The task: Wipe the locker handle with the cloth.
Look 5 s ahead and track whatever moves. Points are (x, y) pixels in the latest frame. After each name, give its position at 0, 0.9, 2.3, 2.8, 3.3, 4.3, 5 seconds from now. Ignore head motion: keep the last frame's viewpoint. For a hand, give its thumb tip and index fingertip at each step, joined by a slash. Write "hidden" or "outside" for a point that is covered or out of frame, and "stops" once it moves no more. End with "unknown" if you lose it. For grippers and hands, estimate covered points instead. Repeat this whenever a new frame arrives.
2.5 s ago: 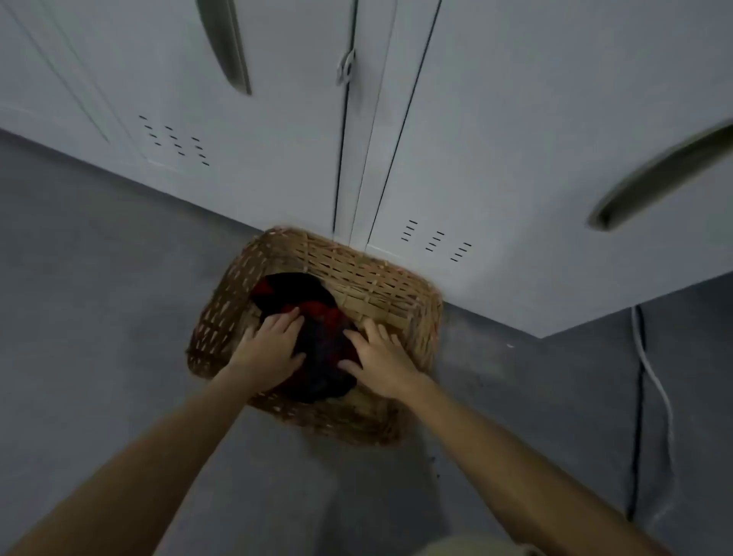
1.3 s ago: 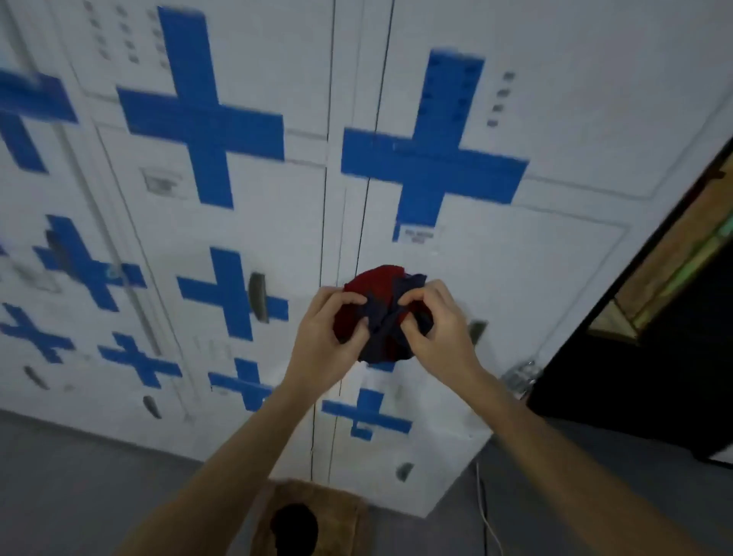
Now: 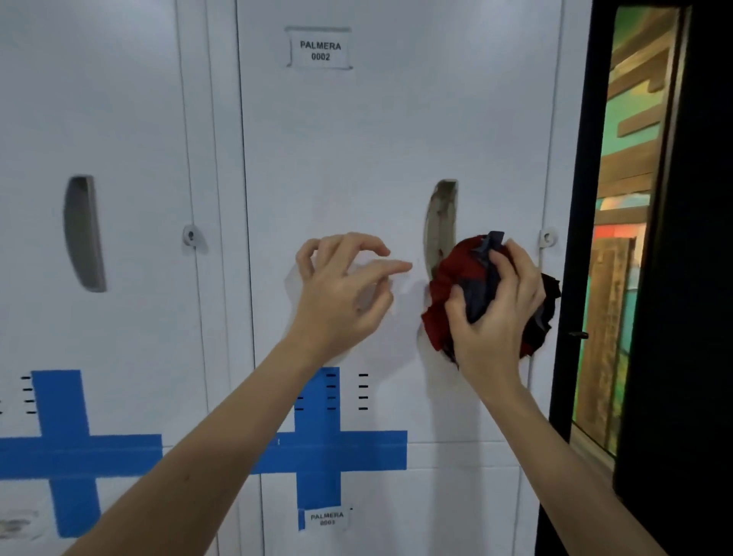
red and dark blue patchwork cloth: (487, 300) (483, 297) (495, 280) (494, 275) (491, 309) (486, 327) (507, 284)
left hand: (387, 268)/(409, 258) (404, 280)/(385, 220) (403, 284)/(385, 219) stops
right hand: (458, 281)/(490, 252) (465, 279)/(453, 256) (482, 256)/(467, 234) (480, 256)/(466, 232) (477, 288)/(462, 269) (470, 312)/(456, 289) (511, 265)/(512, 233)

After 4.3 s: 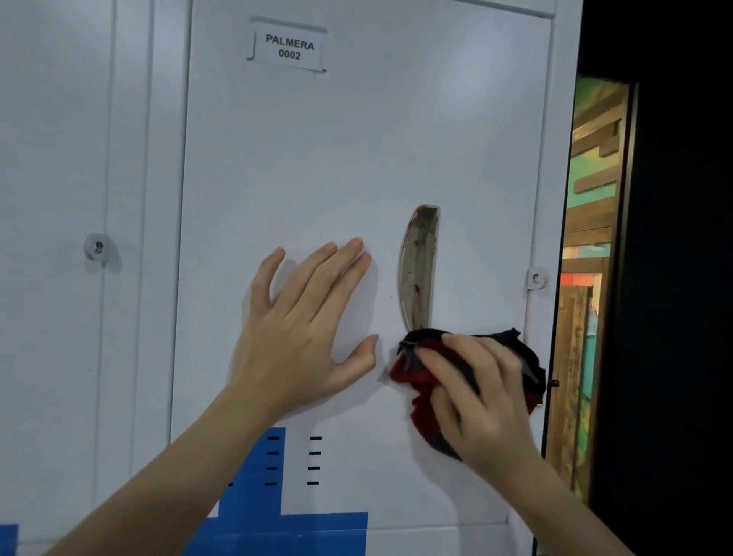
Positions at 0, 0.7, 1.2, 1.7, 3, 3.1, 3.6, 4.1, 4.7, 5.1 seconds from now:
red and dark blue patchwork cloth: (470, 384) (497, 331) (461, 358) (449, 317) (448, 302) (447, 342) (447, 321) (441, 342) (444, 321) (444, 321)
right hand: (450, 362)/(434, 334) (499, 309)/(500, 271) (445, 329)/(429, 306) (436, 288)/(419, 265) (419, 292)/(416, 255) (417, 331)/(415, 292) (420, 296)/(418, 266) (412, 320)/(413, 286) (416, 295)/(416, 267) (413, 300)/(412, 270)

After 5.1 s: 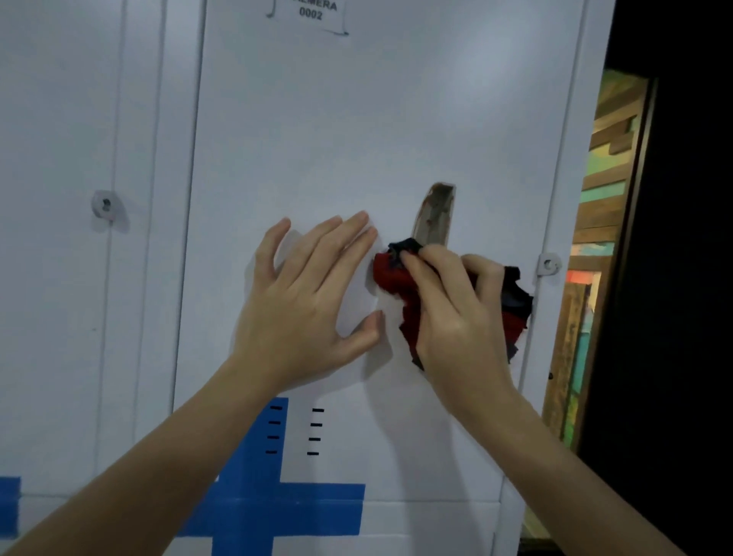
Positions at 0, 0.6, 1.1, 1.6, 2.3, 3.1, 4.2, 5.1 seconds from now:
red and dark blue patchwork cloth: (452, 302) (502, 306) (492, 282) (492, 293) (464, 269) (463, 265) (490, 343) (465, 291)
right hand: (422, 279)/(424, 249) (471, 274)/(469, 255) (461, 253)/(460, 228) (470, 261)/(459, 243) (433, 239)/(425, 221) (433, 243)/(425, 214) (452, 316)/(453, 293) (434, 257)/(425, 242)

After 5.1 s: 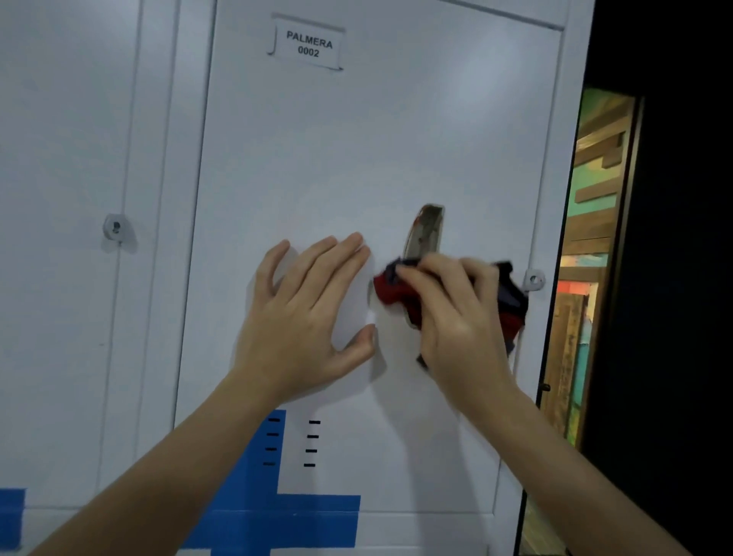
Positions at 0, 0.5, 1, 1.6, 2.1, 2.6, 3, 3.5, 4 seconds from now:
red and dark blue patchwork cloth: (455, 306) (471, 321) (487, 272) (489, 283) (482, 256) (498, 234) (478, 246) (481, 253) (485, 261)
left hand: (368, 316)/(354, 242) (367, 315)/(352, 246) (394, 262)/(387, 204) (382, 255)/(376, 196) stops
right hand: (425, 273)/(416, 259) (447, 292)/(437, 273) (478, 235)/(465, 211) (470, 242)/(456, 228) (467, 218)/(452, 194) (474, 200)/(459, 180) (455, 213)/(438, 192) (456, 222)/(439, 203) (468, 228)/(450, 212)

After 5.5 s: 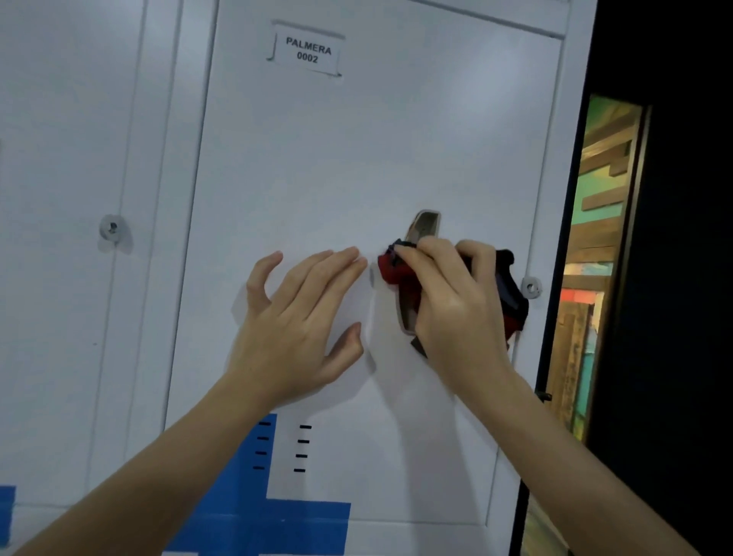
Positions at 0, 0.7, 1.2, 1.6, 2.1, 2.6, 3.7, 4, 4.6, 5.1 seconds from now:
red and dark blue patchwork cloth: (455, 295) (406, 362) (374, 308) (347, 289) (346, 271) (342, 261) (364, 237) (365, 245) (355, 265) (350, 291)
left hand: (353, 309)/(350, 253) (401, 302)/(389, 294) (411, 224)/(403, 218) (375, 251)/(388, 224) (373, 235)/(404, 222) (379, 227)/(405, 229) (399, 209)/(426, 205) (400, 211)/(419, 200) (379, 232)/(411, 228) (374, 261)/(405, 260)
right hand: (422, 261)/(411, 242) (423, 332)/(415, 268) (481, 235)/(468, 193) (461, 238)/(459, 193) (466, 236)/(463, 191) stops

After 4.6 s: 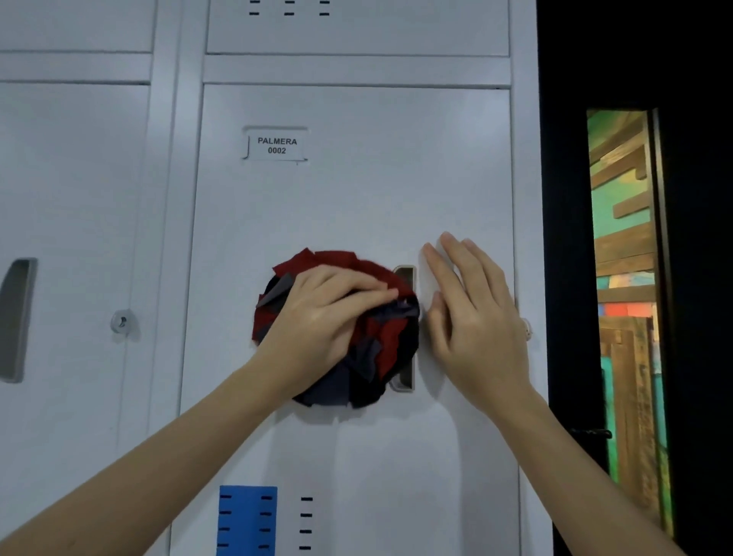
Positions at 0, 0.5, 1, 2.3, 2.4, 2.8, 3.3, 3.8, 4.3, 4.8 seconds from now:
red and dark blue patchwork cloth: (338, 328) (336, 354) (342, 383) (333, 337) (333, 339) (342, 319) (346, 319) (335, 353) (354, 317) (341, 340)
left hand: (357, 294)/(390, 284) (355, 322)/(388, 315) (350, 346)/(381, 328) (378, 346)/(387, 323) (400, 371)/(389, 322) (377, 297)/(382, 289) (380, 290)/(384, 298) (376, 324)/(379, 325) (387, 289)/(391, 289) (386, 317)/(388, 317)

